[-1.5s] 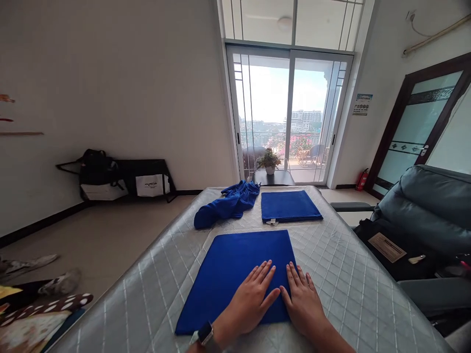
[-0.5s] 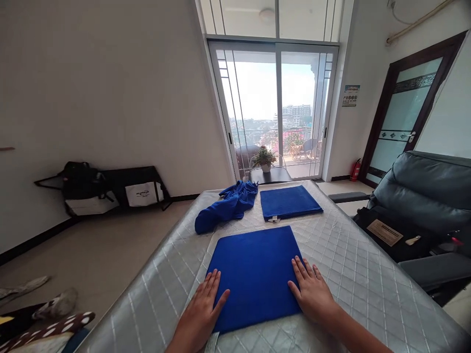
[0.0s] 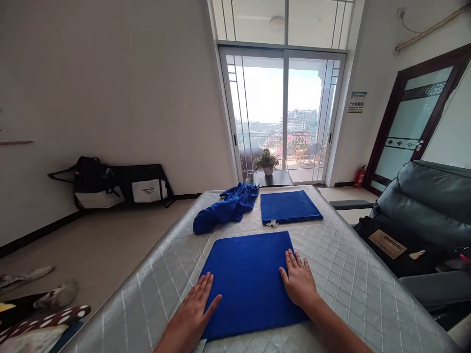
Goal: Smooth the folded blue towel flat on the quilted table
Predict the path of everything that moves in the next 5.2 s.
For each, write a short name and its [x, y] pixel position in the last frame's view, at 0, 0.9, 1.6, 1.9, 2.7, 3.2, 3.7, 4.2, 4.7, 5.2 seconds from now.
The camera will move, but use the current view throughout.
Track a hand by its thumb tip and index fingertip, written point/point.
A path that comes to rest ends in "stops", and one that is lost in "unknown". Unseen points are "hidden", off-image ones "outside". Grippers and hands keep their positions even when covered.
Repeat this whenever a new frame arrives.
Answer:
left hand: [215, 303]/[214, 277] [244, 270]/[240, 253] [226, 268]/[216, 255] [225, 269]/[218, 255] [292, 244]/[291, 236] [259, 245]/[257, 236] [233, 245]/[226, 237] [233, 245]/[227, 237] [231, 246]/[227, 237] [228, 247]/[228, 237]
right hand: [281, 269]/[286, 252] [285, 268]/[287, 253] [282, 253]/[285, 241] [280, 243]/[284, 233] [286, 247]/[284, 234] [283, 243]/[284, 232] stops

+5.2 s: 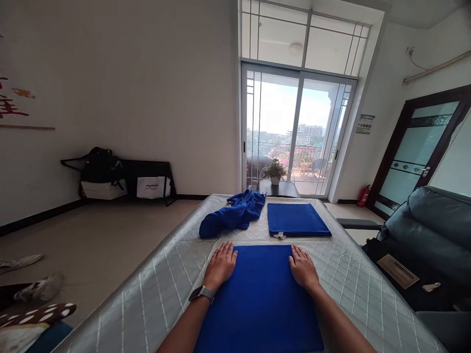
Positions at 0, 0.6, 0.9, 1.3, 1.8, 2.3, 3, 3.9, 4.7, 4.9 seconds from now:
left hand: [234, 255]/[235, 244] [235, 256]/[233, 245] [241, 253]/[237, 243] [292, 264]/[289, 252] [263, 257]/[258, 246] [238, 257]/[230, 246] [239, 257]/[230, 246] [290, 261]/[286, 248] [248, 258]/[247, 247] [240, 258]/[239, 248]

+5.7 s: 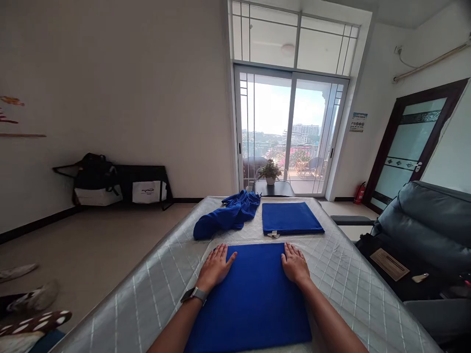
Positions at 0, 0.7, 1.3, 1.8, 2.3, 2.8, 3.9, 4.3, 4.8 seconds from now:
left hand: [235, 256]/[227, 246] [294, 255]/[292, 246] [255, 254]/[251, 244] [234, 255]/[227, 245] [234, 254]/[228, 245] [233, 254]/[227, 245] [229, 253]/[220, 245] stops

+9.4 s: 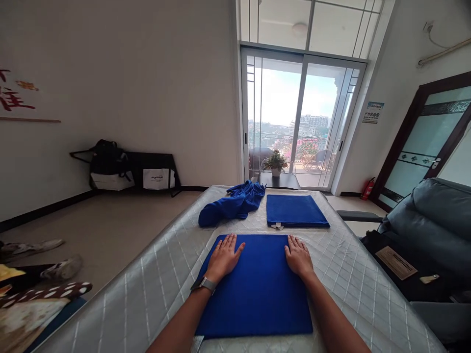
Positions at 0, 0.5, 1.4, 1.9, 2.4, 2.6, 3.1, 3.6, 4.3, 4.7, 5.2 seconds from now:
left hand: [244, 248]/[239, 237] [237, 246]/[230, 236] [236, 248]/[229, 237] [268, 255]/[263, 242] [278, 259]/[274, 245] [250, 260]/[247, 245] [228, 259]/[222, 246] [229, 259]/[223, 245] [228, 259]/[223, 246] [226, 259]/[221, 246] [285, 277]/[284, 257]
right hand: [286, 247]/[289, 236] [286, 248]/[289, 236] [285, 263]/[289, 249] [287, 263]/[289, 249] [287, 263]/[289, 249] [287, 263]/[289, 249] [286, 263]/[289, 249] [286, 263]/[289, 249] [287, 264]/[289, 250] [283, 272]/[289, 256] [286, 272]/[288, 256]

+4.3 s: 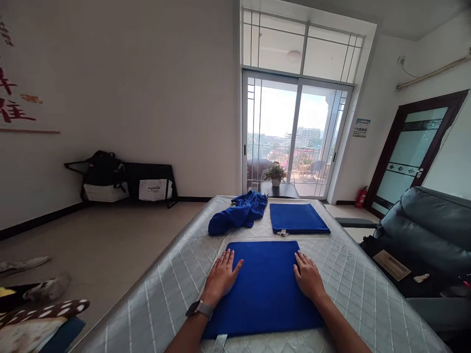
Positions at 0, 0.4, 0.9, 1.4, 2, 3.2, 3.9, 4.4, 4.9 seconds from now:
left hand: [240, 264]/[233, 252] [239, 264]/[232, 253] [295, 278]/[292, 260] [254, 273]/[250, 257] [240, 272]/[232, 258] [301, 278]/[295, 263] [237, 275]/[231, 260] [236, 275]/[230, 260] [270, 268]/[261, 255]

